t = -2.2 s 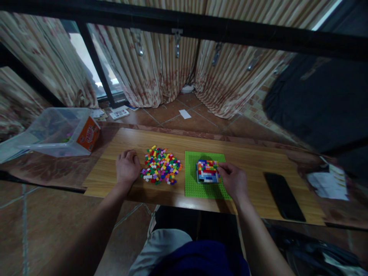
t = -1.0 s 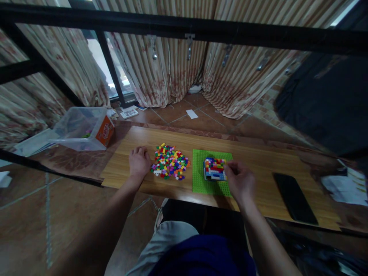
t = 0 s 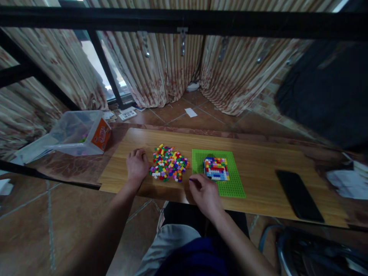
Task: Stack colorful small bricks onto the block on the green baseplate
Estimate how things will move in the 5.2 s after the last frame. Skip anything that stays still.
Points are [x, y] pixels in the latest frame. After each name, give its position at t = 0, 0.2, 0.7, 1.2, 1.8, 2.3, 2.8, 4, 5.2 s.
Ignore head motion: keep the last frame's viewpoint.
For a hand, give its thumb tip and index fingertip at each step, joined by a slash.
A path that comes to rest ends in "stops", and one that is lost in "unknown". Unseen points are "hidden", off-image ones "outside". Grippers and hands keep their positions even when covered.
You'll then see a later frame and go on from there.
small green brick: [201, 173] [208, 171] [226, 165] [226, 165] [224, 164] hidden hidden hidden hidden
small pale pink brick: hidden hidden hidden [177, 180] [177, 180] [177, 180] [178, 180] [229, 167] [225, 166]
right hand: [192, 182]/[188, 181] [214, 179]/[212, 177] [228, 166]/[227, 165] [227, 166]/[228, 164] [226, 166]/[228, 164] [225, 169]/[226, 169] [182, 185]/[179, 181] [230, 166]/[229, 167] [226, 164]/[226, 163]

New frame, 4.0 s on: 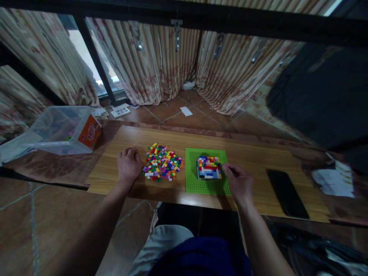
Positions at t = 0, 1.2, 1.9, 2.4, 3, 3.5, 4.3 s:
small red brick: hidden hidden hidden hidden [174, 178] [221, 171] [218, 165]
right hand: [224, 166]/[222, 167] [219, 164]/[220, 163] [217, 164]/[220, 162] [194, 180]/[191, 178] [175, 179]/[171, 183] [223, 172]/[220, 173] [219, 165]/[218, 163]

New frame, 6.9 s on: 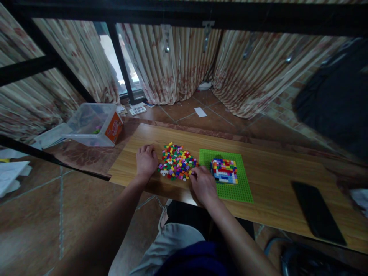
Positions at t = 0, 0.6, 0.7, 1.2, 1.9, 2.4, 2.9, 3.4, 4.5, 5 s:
small orange brick: hidden hidden hidden [189, 165] [212, 175] [245, 179] [234, 170] [234, 171] [235, 169] hidden
right hand: [193, 174]/[190, 174] [199, 170]/[193, 165] [198, 169]/[194, 162] [192, 170]/[186, 166] [214, 172]/[213, 169] [251, 177]/[251, 176] [237, 172]/[234, 171] [237, 173]/[234, 172] [236, 170]/[237, 170] [216, 180]/[214, 177]

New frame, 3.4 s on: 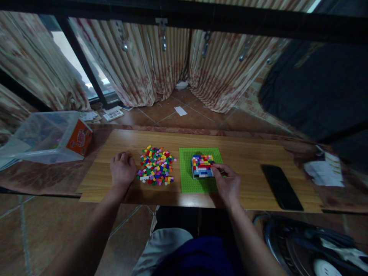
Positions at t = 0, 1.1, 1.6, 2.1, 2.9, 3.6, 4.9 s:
small white brick: [166, 183] [166, 183] [166, 183] [166, 184] [169, 186] hidden [213, 165]
right hand: [214, 168]/[212, 167] [213, 164]/[215, 164] [195, 178]/[193, 175] [167, 188]/[162, 187] [172, 187]/[168, 188] [171, 183]/[166, 184] [214, 165]/[213, 165]

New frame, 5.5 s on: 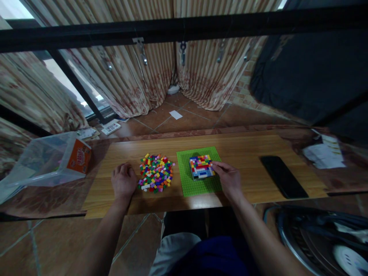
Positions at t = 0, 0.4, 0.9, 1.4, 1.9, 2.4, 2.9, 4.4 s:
small yellow-orange brick: hidden hidden hidden hidden hidden [168, 187] [169, 187] [198, 166]
right hand: [212, 164]/[212, 163] [212, 164]/[213, 163] [211, 164]/[212, 163] [211, 170]/[211, 163] [195, 178]/[190, 159] [177, 185]/[173, 180] [170, 186]/[171, 188] [201, 167]/[200, 167]

